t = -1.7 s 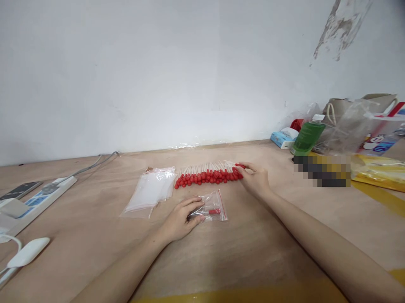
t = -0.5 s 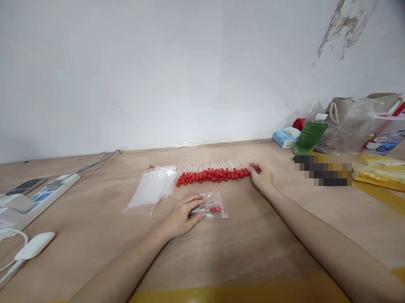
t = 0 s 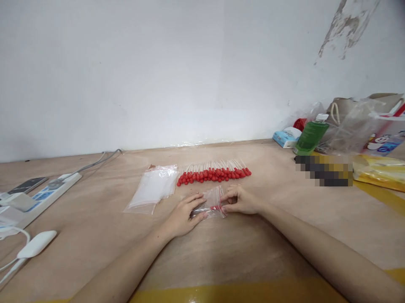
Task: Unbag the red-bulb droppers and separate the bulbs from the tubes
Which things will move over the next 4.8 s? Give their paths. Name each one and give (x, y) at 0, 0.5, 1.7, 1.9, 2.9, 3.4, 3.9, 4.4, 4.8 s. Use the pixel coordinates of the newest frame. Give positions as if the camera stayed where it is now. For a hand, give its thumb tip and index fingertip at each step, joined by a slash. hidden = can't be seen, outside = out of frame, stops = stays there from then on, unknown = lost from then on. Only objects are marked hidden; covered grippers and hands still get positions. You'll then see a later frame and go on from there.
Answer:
clear zip bag: (211, 203) (211, 202) (207, 203) (190, 182) (154, 183) (151, 185) stops
red-bulb dropper: (212, 208) (224, 193) (245, 169) stops
red dropper bulb: hidden hidden hidden hidden hidden hidden (192, 170) (201, 199) (202, 202)
clear dropper tube: hidden hidden hidden hidden hidden hidden (200, 159) (212, 201) (213, 204)
left hand: (206, 214)/(208, 199) (208, 222)/(210, 195) (195, 199)/(192, 199) (177, 185)/(173, 186) (169, 185)/(163, 176) (202, 180)/(202, 174) (192, 177)/(193, 172) (197, 203)/(200, 201) (206, 206)/(209, 201)
right hand: (221, 212)/(218, 206) (230, 189)/(231, 189) (245, 170)/(245, 169) (247, 169)/(248, 168) (222, 203)/(220, 201) (220, 208)/(218, 206) (222, 204)/(218, 199) (216, 205)/(213, 201) (217, 206)/(214, 205)

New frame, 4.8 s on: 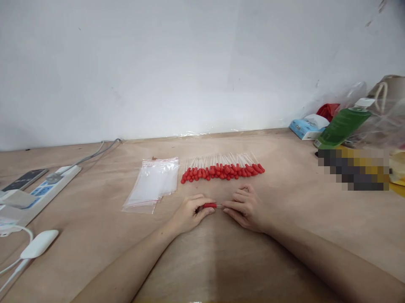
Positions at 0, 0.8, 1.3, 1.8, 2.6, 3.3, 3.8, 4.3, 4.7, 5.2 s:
red dropper bulb: (210, 205) (205, 200) (190, 191) (185, 181) (188, 192) stops
clear dropper tube: (221, 206) (223, 201) (228, 188) (226, 199) (228, 194) hidden hidden (231, 195) (225, 194) (219, 193)
red dropper bulb: hidden hidden hidden hidden (190, 167) (212, 199) (202, 200) (179, 183) (182, 187) hidden
clear dropper tube: hidden hidden hidden hidden (201, 156) (224, 200) (233, 197) (234, 184) (227, 193) (221, 193)
left hand: (214, 209)/(217, 203) (206, 201)/(209, 200) (192, 193)/(195, 189) (192, 180)/(191, 174) (190, 174)/(192, 167) (213, 207)/(217, 195) (204, 201)/(206, 204) (180, 187)/(180, 181) (186, 189)/(182, 189) (200, 178)/(201, 171)
right hand: (227, 209)/(222, 207) (233, 204)/(227, 204) (234, 196)/(231, 196) (227, 210)/(221, 196) (229, 203)/(227, 184) (227, 202)/(222, 199) (237, 199)/(233, 199) (242, 188)/(238, 189) (232, 193)/(233, 196) (228, 196)/(227, 187)

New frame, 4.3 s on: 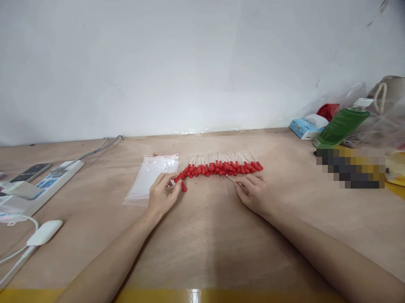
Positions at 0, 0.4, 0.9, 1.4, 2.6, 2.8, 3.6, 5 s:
clear dropper tube: (228, 191) (223, 190) (217, 189) (210, 197) hidden hidden (201, 189) (201, 189)
clear dropper tube: (232, 180) (226, 190) (220, 189) (213, 197) hidden hidden (203, 189) (203, 189)
red dropper bulb: hidden hidden hidden (195, 166) (203, 194) (203, 196) (205, 201) (172, 182)
clear dropper tube: hidden hidden hidden (200, 155) (216, 196) (217, 197) (216, 202) (200, 184)
left hand: (179, 182)/(180, 177) (185, 185)/(181, 185) (199, 174)/(200, 167) (195, 170)/(197, 165) (199, 196)/(207, 193) (205, 200)/(208, 194) (203, 201)/(204, 205) (177, 180)/(177, 176)
right hand: (239, 184)/(236, 185) (230, 189)/(230, 192) (226, 192)/(226, 183) (221, 210)/(215, 187) (220, 196)/(218, 195) (220, 197)/(221, 198) (225, 200)/(224, 205) (200, 192)/(202, 192)

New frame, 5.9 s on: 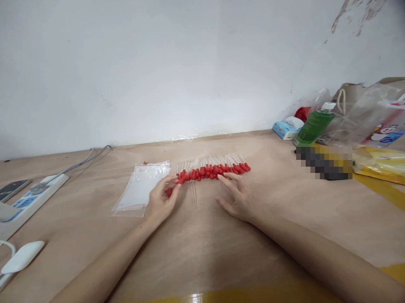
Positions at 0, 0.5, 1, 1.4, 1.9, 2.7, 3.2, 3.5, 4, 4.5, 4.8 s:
red dropper bulb: (181, 180) (200, 200) (200, 206) (201, 209) (202, 211) (185, 191) (165, 182) (165, 190) stops
clear dropper tube: (190, 167) (212, 201) (210, 206) (211, 208) (211, 211) (217, 190) (207, 187) (198, 194) (195, 196) stops
red dropper bulb: hidden hidden hidden hidden hidden hidden hidden hidden hidden (176, 171) (199, 200)
clear dropper tube: hidden hidden hidden hidden hidden hidden hidden hidden hidden (184, 160) (211, 198)
left hand: (178, 186)/(177, 179) (196, 205)/(201, 196) (197, 205)/(200, 207) (197, 208)/(201, 210) (197, 209)/(201, 213) (180, 196)/(185, 188) (163, 187)/(160, 185) (169, 191)/(167, 190) (182, 175)/(181, 171) (176, 176)/(174, 173) (192, 206)/(193, 205)
right hand: (220, 198)/(219, 180) (214, 202)/(211, 199) (213, 207)/(211, 206) (215, 209)/(214, 209) (216, 212)/(213, 211) (226, 197)/(217, 190) (214, 190)/(214, 194) (200, 195)/(201, 196) (193, 208)/(196, 198) (211, 192)/(209, 183) (215, 206)/(210, 189)

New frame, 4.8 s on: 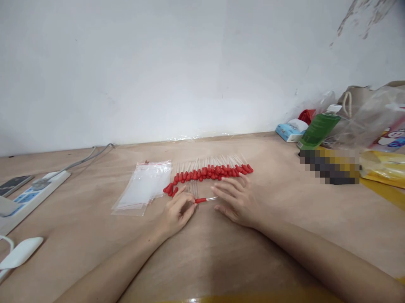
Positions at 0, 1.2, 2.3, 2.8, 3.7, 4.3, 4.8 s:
red dropper bulb: (201, 200) (192, 200) (167, 187) (165, 187) stops
clear dropper tube: (213, 199) (222, 194) (198, 192) (199, 196) stops
red dropper bulb: hidden hidden hidden (187, 176) (205, 204) (204, 209) (188, 192)
clear dropper tube: hidden hidden hidden hidden (215, 204) (214, 209) (221, 194)
left hand: (193, 206)/(195, 205) (188, 201)/(194, 197) (167, 183)/(167, 184) (190, 178)/(190, 177) (195, 208)/(204, 204) (203, 210)/(206, 211) (183, 196)/(190, 188)
right hand: (217, 207)/(212, 189) (229, 197)/(221, 194) (199, 197)/(201, 198) (200, 201)/(202, 195) (217, 206)/(213, 201) (217, 211)/(214, 211) (228, 196)/(220, 191)

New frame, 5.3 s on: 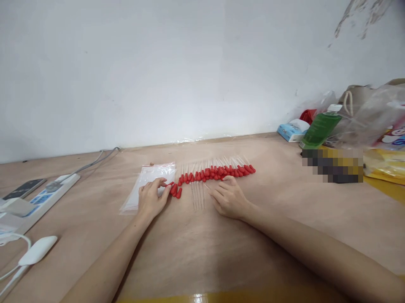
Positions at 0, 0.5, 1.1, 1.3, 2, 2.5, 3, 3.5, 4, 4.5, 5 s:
clear dropper tube: (209, 189) (204, 195) stops
red dropper bulb: hidden hidden (183, 179) (206, 196) (211, 206) (211, 211) (201, 205) (165, 178) (170, 186) hidden hidden
clear dropper tube: hidden hidden (194, 167) (221, 191) (219, 207) (219, 211) (226, 200) (214, 189) (206, 193) (208, 197) (208, 197)
left hand: (168, 186)/(166, 181) (187, 180)/(186, 177) (185, 182)/(183, 174) (199, 200)/(201, 192) (208, 207)/(210, 207) (206, 210)/(209, 214) (197, 206)/(202, 205) (164, 182)/(162, 176) (173, 187)/(171, 186) (186, 183)/(185, 180) (187, 174)/(187, 177)
right hand: (215, 195)/(212, 196) (201, 206)/(204, 197) (219, 195)/(218, 180) (224, 200)/(223, 179) (219, 206)/(219, 205) (221, 210)/(222, 212) (231, 201)/(226, 201) (222, 192)/(217, 193) (208, 196)/(208, 193) (202, 210)/(204, 194) (220, 201)/(217, 195)

